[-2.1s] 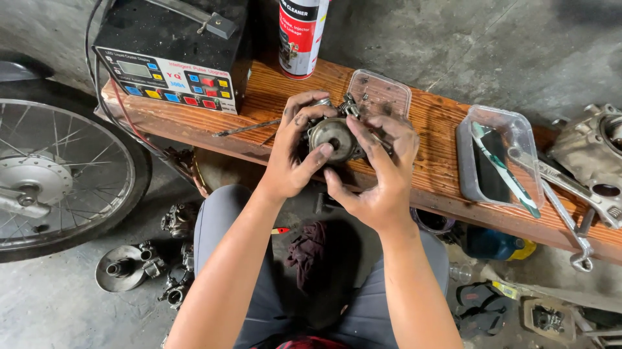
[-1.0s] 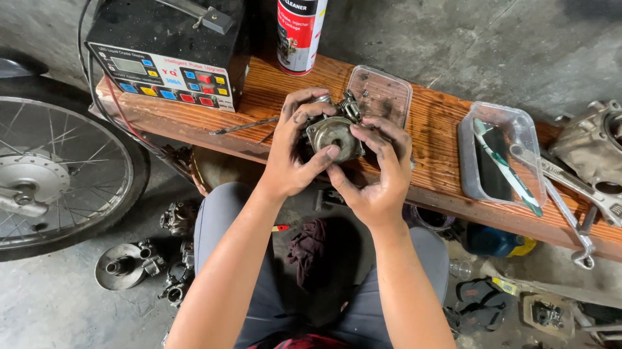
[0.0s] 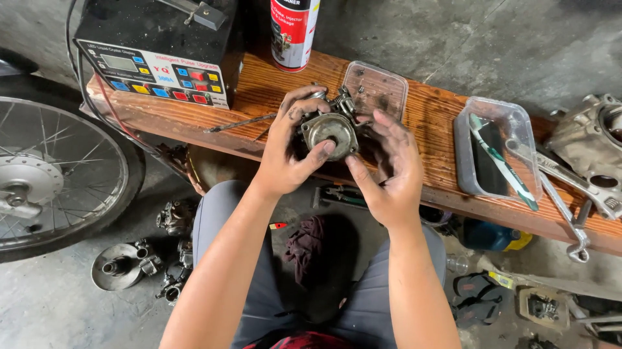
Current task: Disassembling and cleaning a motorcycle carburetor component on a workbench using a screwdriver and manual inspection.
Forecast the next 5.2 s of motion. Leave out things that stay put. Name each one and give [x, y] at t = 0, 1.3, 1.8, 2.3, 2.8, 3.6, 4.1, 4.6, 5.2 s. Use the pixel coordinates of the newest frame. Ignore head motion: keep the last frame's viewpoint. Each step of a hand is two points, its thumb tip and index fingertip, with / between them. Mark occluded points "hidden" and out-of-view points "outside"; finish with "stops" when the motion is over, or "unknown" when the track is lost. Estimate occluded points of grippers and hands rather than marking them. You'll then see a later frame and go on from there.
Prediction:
left hand: [334, 140]/[327, 112] [333, 141]/[326, 113] [334, 142]/[315, 95] [334, 142]/[308, 99] [334, 140]/[315, 100] [335, 140]/[319, 100] stops
right hand: [352, 156]/[379, 116] [360, 93]/[360, 85] [370, 91]/[372, 82] [358, 153]/[362, 149] [359, 146]/[363, 145] stops

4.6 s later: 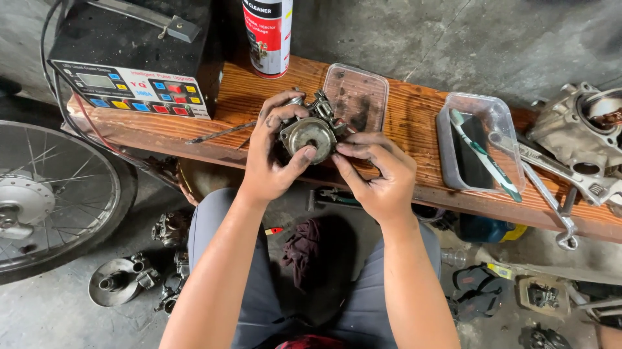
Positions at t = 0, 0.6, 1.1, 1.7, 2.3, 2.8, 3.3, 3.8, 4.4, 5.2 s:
left hand: [315, 146]/[299, 110] [314, 146]/[296, 109] [311, 146]/[286, 106] [316, 148]/[304, 114] [315, 147]/[302, 117] [314, 147]/[301, 115] [312, 147]/[296, 110] [317, 147]/[307, 117] [314, 148]/[302, 114] [318, 154]/[306, 116]
right hand: [336, 150]/[339, 147] [338, 150]/[338, 149] [333, 153]/[338, 146] [340, 150]/[341, 151] [336, 150]/[344, 151] [337, 150]/[341, 150] [335, 151]/[341, 150] [354, 84]/[348, 83] [344, 77]/[343, 75] [306, 139]/[300, 132]

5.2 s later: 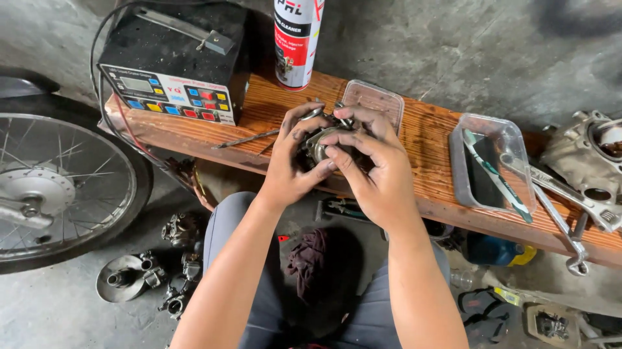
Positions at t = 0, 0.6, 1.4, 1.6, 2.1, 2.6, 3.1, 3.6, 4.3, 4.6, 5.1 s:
small metal screw: [320, 144] [309, 143] stops
left hand: [338, 162]/[329, 126] [335, 168]/[327, 122] [330, 165]/[326, 122] [326, 154]/[328, 120] [323, 155]/[326, 121] [322, 150]/[327, 121] [331, 154]/[328, 121] [339, 159]/[327, 121] [331, 155]/[326, 120] [338, 161]/[327, 119] [337, 156]/[325, 120]
right hand: [329, 147]/[324, 140] [317, 143]/[312, 140] [317, 144]/[315, 142] [315, 143]/[313, 138] [314, 143]/[311, 141] [315, 141]/[313, 143] [312, 141]/[314, 144] [307, 137]/[316, 143] [314, 140]/[314, 143] [308, 138]/[315, 138] [306, 144]/[315, 146]

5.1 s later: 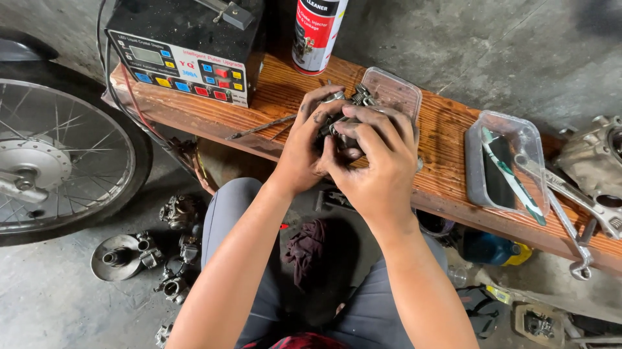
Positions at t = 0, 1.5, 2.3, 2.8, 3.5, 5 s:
left hand: [357, 145]/[347, 106] [348, 135]/[350, 107] [350, 139]/[350, 107] [354, 142]/[350, 104] [347, 135]/[350, 105] [358, 144]/[350, 107]

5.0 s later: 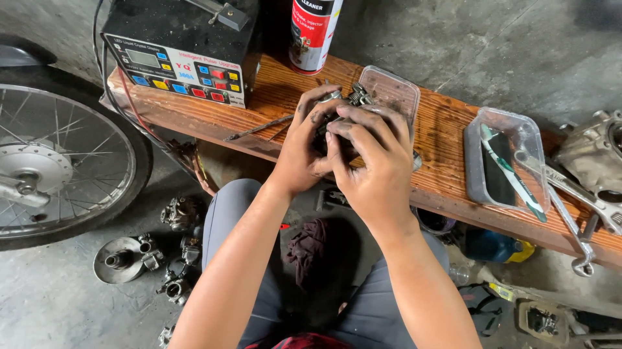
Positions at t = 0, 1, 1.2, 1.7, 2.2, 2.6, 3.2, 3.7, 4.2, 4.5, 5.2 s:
metal carburetor with round cap: [336, 123] [337, 125] [338, 126] [351, 126] [354, 126] [358, 125] stops
red and black screwdriver: hidden hidden [413, 159] [413, 159] [406, 146] [455, 181] [462, 187] [460, 185] [444, 187] stops
left hand: [354, 145]/[346, 108] [353, 144]/[346, 103] [351, 147]/[336, 111] [352, 147]/[333, 121] [352, 141]/[334, 121] [355, 141]/[346, 112] [354, 142]/[346, 111] [356, 144]/[347, 110] [354, 144]/[349, 114] stops
right hand: [333, 129]/[333, 131] [334, 126]/[338, 129] [332, 125]/[334, 127] [365, 140]/[382, 113] [400, 158]/[416, 138] [472, 195]/[495, 185] [473, 204]/[505, 197] [466, 199]/[503, 184] [438, 218]/[498, 214] [458, 218]/[520, 217] [457, 222]/[504, 225]

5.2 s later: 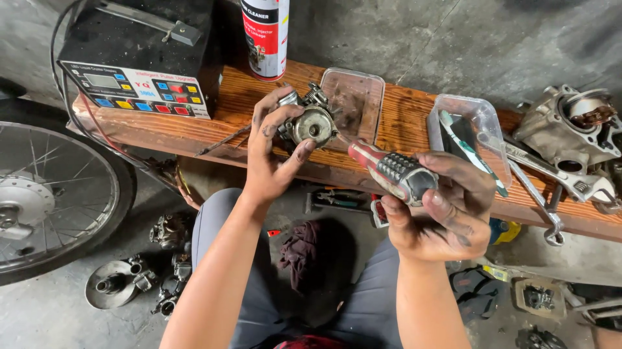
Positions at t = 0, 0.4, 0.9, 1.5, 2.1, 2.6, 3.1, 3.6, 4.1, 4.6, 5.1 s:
metal carburetor with round cap: [312, 123] [313, 122] [310, 122] [310, 123] [310, 122] [310, 122] [310, 122] [311, 121] [310, 121] [303, 118] [299, 118]
red and black screwdriver: [386, 169] [389, 166] [392, 167] [382, 162] [387, 165] [384, 167] [389, 164] [386, 161] [385, 159] [374, 162] [336, 148]
left hand: [310, 140]/[299, 112] [311, 138]/[299, 113] [308, 137]/[298, 112] [306, 137]/[297, 112] [305, 139]/[298, 112] [306, 137]/[297, 111] [305, 138]/[298, 110] [308, 138]/[299, 111] [307, 138]/[300, 111] [302, 135]/[295, 94] [302, 138]/[295, 96]
right hand: [398, 202]/[434, 199] [407, 198]/[442, 193] [406, 197]/[439, 192] [395, 193]/[427, 187] [391, 191]/[428, 187] [391, 192]/[423, 191] [391, 185]/[438, 181] [385, 183]/[428, 181] [395, 186]/[436, 181] [398, 198]/[456, 187] [367, 179]/[404, 161]

